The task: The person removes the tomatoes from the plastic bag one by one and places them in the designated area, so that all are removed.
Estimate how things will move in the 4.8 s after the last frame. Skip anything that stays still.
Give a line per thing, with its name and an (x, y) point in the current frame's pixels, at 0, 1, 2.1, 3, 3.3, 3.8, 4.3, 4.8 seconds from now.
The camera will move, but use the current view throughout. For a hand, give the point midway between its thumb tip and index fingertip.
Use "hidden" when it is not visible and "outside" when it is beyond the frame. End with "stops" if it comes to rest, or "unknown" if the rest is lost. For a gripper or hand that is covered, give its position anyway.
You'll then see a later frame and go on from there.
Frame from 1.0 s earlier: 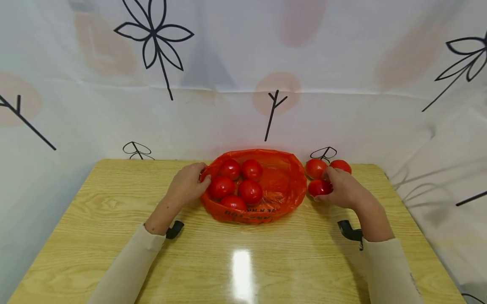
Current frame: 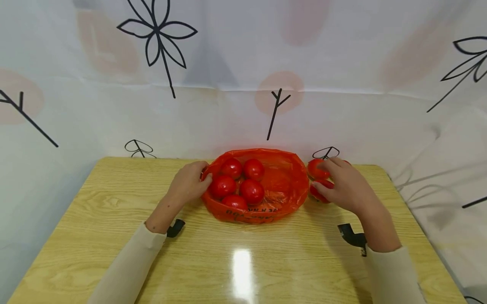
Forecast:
right hand: (323, 179) (286, 181) (263, 192) (254, 196) (254, 196) (255, 196) stops

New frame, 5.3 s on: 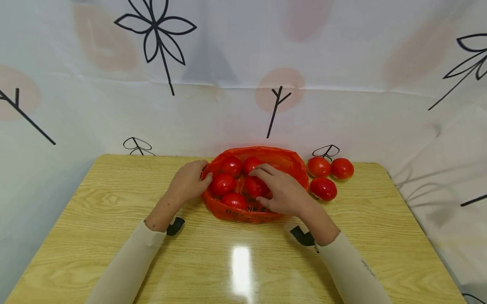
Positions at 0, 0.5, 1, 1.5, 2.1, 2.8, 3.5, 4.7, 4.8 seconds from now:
red tomato: (256, 186) (261, 183) (267, 181) (274, 179) (285, 178) (303, 182) (321, 181) (340, 184) (342, 183)
right hand: (260, 189) (264, 185) (271, 184) (278, 181) (289, 181) (307, 185) (326, 185) (346, 188) (348, 187)

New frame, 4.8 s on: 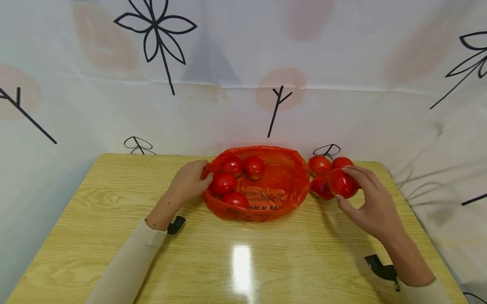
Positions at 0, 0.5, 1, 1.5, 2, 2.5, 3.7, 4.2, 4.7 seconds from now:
red tomato: (342, 182) (351, 182) (356, 184) (354, 187) (353, 188) (350, 189) stops
right hand: (349, 186) (357, 184) (363, 186) (361, 190) (359, 191) (357, 192) (358, 192) (355, 189) (341, 187)

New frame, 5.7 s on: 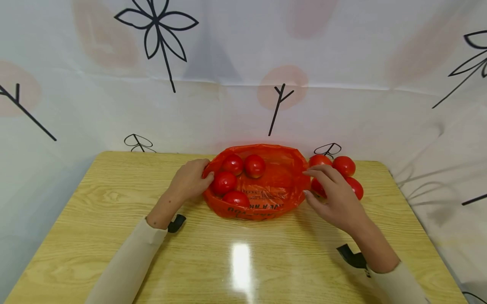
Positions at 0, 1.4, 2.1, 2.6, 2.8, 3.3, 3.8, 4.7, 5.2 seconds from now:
red tomato: (236, 200) (236, 200) (236, 200) (236, 200) (236, 200) (236, 205) (237, 204) (244, 198) (253, 192)
right hand: (312, 186) (273, 189) (257, 195) (246, 202) (242, 205) (240, 210) (241, 209) (248, 200) (255, 195)

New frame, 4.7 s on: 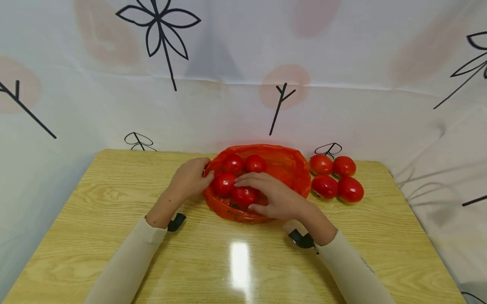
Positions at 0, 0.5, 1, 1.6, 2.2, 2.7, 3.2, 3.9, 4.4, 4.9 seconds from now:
red tomato: (244, 197) (254, 191) (261, 188) (270, 187) (285, 186) (298, 184) (315, 175) (334, 168) (347, 163) (360, 160)
right hand: (249, 199) (256, 195) (265, 192) (274, 190) (290, 190) (304, 186) (321, 176) (342, 169) (354, 164) (368, 160)

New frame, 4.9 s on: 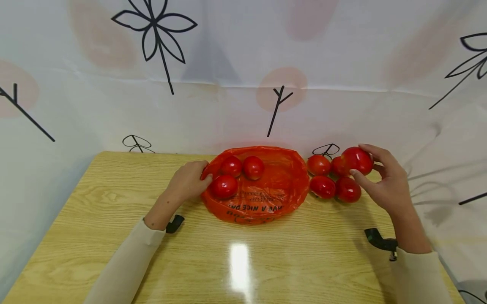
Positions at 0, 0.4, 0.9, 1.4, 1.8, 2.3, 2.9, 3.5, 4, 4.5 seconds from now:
red tomato: (357, 161) (363, 160) (369, 161) (372, 166) (371, 169) (368, 171) stops
right hand: (366, 161) (371, 160) (377, 159) (381, 163) (381, 167) (378, 168) (374, 169) (380, 166) (375, 164) (366, 162)

